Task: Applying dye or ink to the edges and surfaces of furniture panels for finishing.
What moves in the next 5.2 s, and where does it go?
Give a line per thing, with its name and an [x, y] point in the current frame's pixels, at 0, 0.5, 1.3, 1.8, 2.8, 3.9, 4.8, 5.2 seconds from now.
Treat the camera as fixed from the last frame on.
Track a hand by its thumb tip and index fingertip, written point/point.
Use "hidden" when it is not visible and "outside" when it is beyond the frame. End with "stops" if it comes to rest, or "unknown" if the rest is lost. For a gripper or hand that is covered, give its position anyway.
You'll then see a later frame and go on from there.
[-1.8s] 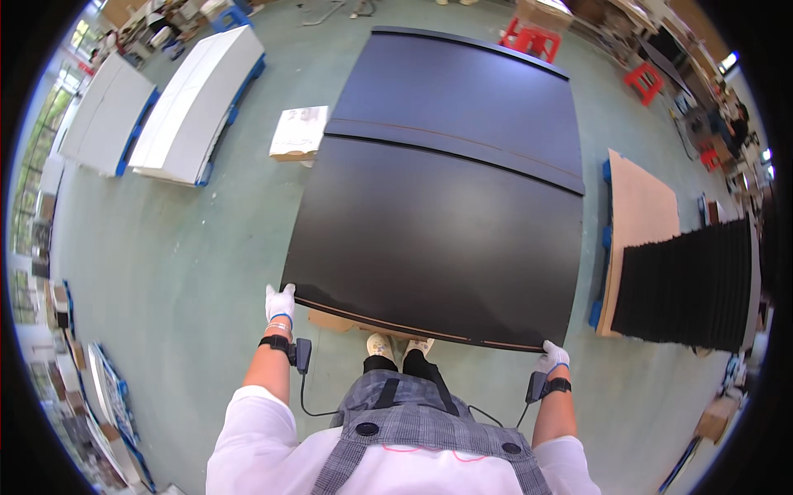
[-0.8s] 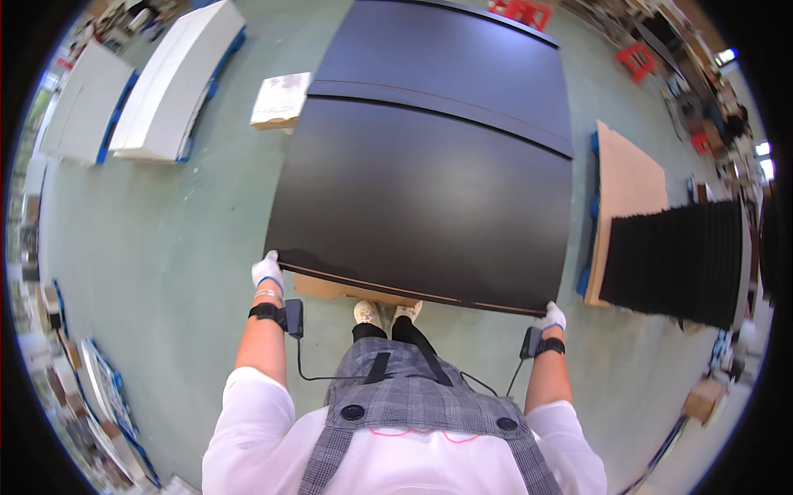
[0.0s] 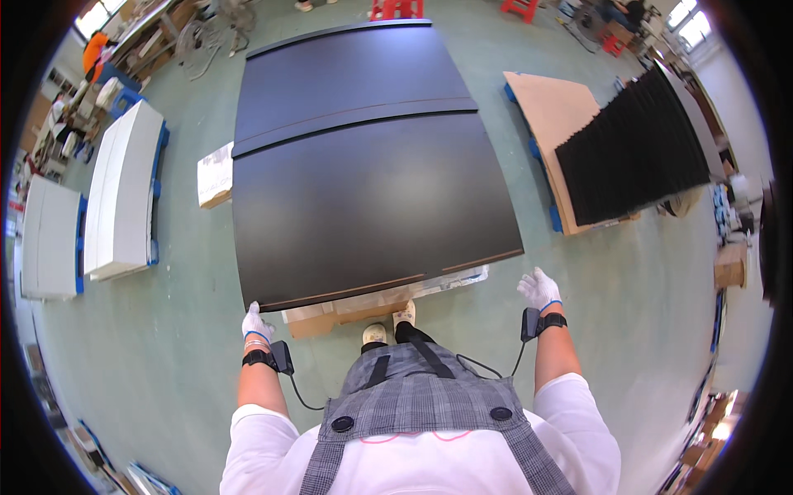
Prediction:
black furniture panel with raised edge strip: [372, 208] [374, 182] [374, 182] [374, 182] [374, 182] hidden hidden hidden
left hand: [252, 301]/[256, 311] [294, 295]/[298, 302] [475, 224]/[457, 221] [439, 185]/[427, 192] [455, 40]/[453, 45] outside outside outside
right hand: [537, 269]/[530, 272] [553, 378]/[546, 380] [602, 361]/[593, 361] [612, 236]/[606, 243] [566, 84]/[565, 92] [547, 26]/[545, 26] outside outside

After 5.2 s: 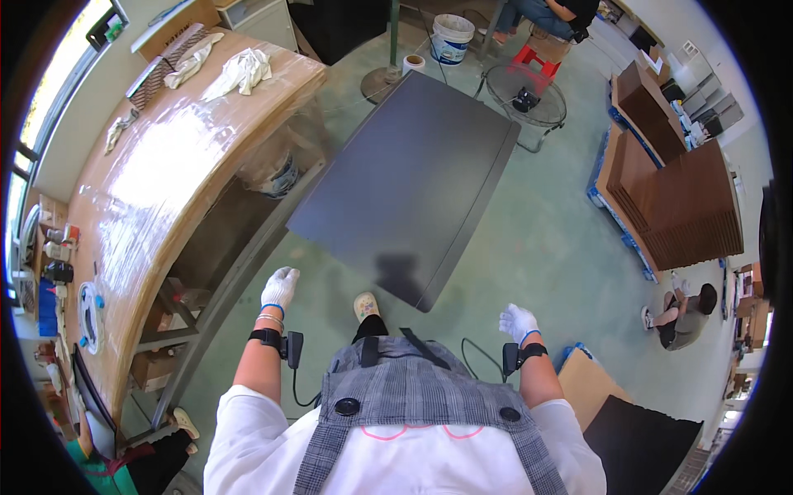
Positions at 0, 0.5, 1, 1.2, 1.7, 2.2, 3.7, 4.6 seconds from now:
black furniture panel with raised edge strip: [406, 186] [410, 177] [419, 192] [408, 196] [410, 183] [405, 190] [164, 241] [172, 225]
left hand: [296, 272]/[290, 271] [305, 231]/[282, 233] [336, 267]/[335, 282] [332, 268]/[332, 292] [312, 225]/[282, 226] [326, 158]/[312, 184] [213, 313]/[230, 301] [171, 341]/[183, 336]
right hand: [508, 302]/[505, 307] [482, 246]/[480, 251] [509, 170]/[514, 177] [497, 159]/[505, 173] [491, 175]/[501, 193] [485, 205]/[471, 216] [139, 167]/[142, 151] [270, 169]/[283, 177]

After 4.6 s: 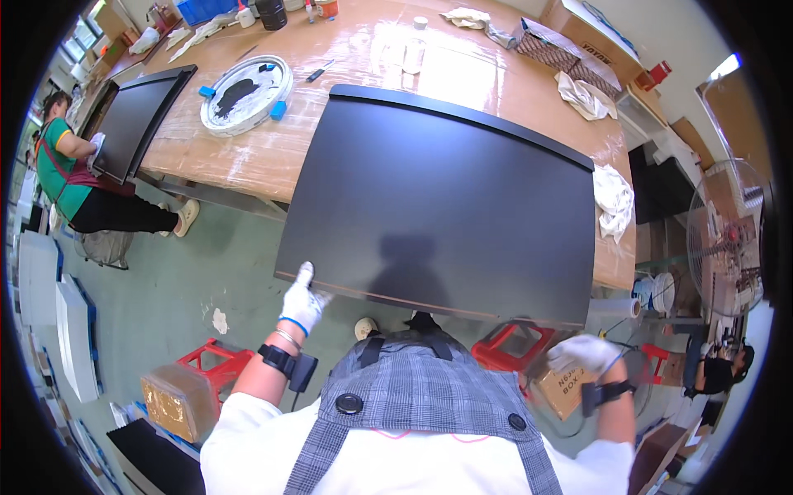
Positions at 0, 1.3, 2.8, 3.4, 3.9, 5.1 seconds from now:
black furniture panel with raised edge strip: [444, 204] [442, 186] [433, 192] stops
thin metal scraper blade: hidden hidden [391, 61] [406, 98] [404, 100] [436, 106]
left hand: [307, 264]/[317, 264] [301, 244]/[309, 244] [295, 151]/[291, 145] [337, 140]/[319, 119] stops
right hand: [560, 346]/[554, 358] [529, 289]/[525, 306] [387, 64]/[394, 63] [415, 100]/[409, 92] [419, 103]/[409, 93] [448, 110]/[442, 102]

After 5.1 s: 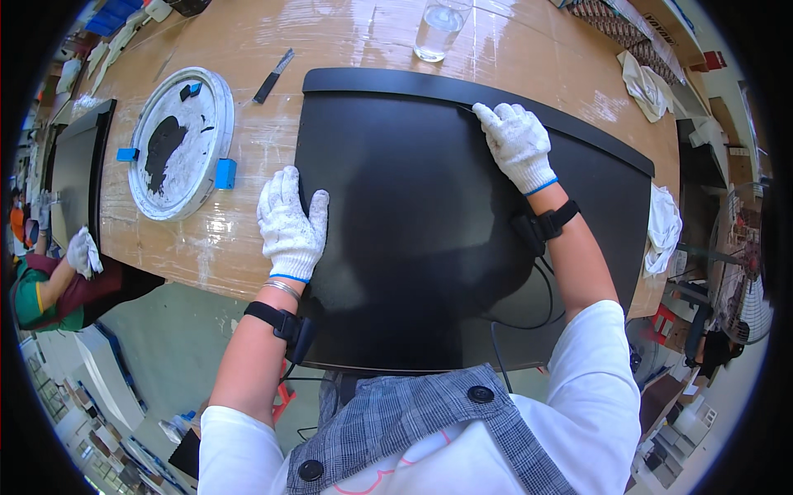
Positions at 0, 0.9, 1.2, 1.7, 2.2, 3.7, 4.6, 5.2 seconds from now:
black furniture panel with raised edge strip: [458, 223] [458, 223] [458, 223] [458, 223] [458, 223] [475, 231] [465, 249] [464, 280]
thin metal scraper blade: [467, 109] [431, 159] [400, 213] [510, 147] [513, 59] [507, 56] stops
white wiping cloth: [663, 229] [663, 229] [663, 229] [663, 229] [663, 229] [681, 234] [450, 349] [390, 327]
left hand: [319, 195]/[289, 169] [314, 195]/[287, 168] [374, 227]/[370, 190] [348, 203]/[348, 190] [341, 143]/[318, 111] [262, 313]/[252, 311] [247, 297]/[244, 288] [260, 297]/[261, 289]
right hand: [490, 126]/[480, 110] [450, 172]/[439, 162] [424, 222]/[416, 210] [512, 161]/[509, 146] [510, 62]/[505, 66] [693, 247]/[696, 241] [484, 342]/[489, 319] [405, 332]/[407, 324]

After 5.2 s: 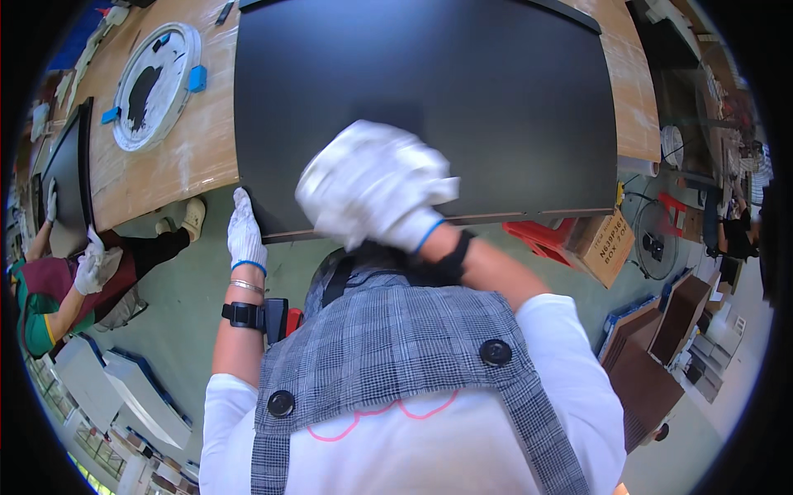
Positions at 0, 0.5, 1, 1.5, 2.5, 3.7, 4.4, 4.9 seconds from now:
black furniture panel with raised edge strip: [421, 105] [388, 117] [388, 117] [418, 97] [416, 87] [421, 110] stops
white wiping cloth: [365, 179] [461, 170] [392, 210] [531, 232] [440, 30] [585, 68] [589, 65] [592, 67]
left hand: [235, 193]/[241, 199] [233, 223]/[258, 219] [219, 238]/[245, 232] [261, 210]/[257, 197] [263, 211]/[257, 210] outside outside outside
right hand: [381, 178]/[382, 172] [466, 167]/[478, 137] [410, 227]/[384, 210] [566, 214]/[559, 199] [419, 35]/[427, 35] [568, 76]/[585, 64] [567, 70]/[584, 59] [552, 71]/[572, 53]

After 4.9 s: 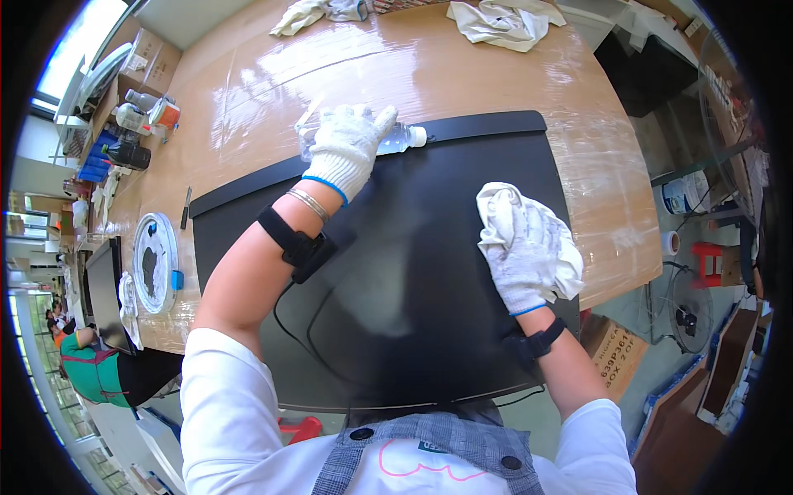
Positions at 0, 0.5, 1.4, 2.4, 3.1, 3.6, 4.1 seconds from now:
white wiping cloth: [523, 235] [517, 239] [522, 233] [412, 172] [456, 149] [481, 148] [481, 147]
clear plastic bottle with white cap: [365, 140] [452, 118] [256, 114] [219, 135] stops
left hand: [359, 140]/[391, 111] [433, 123]/[461, 100] [275, 129]/[251, 105] [219, 284]/[201, 272] stops
right hand: [487, 235]/[515, 199] [477, 242]/[503, 201] [493, 239]/[518, 205] [407, 148]/[407, 137] [443, 128]/[434, 123] [481, 126]/[488, 117] [481, 129]/[488, 113]

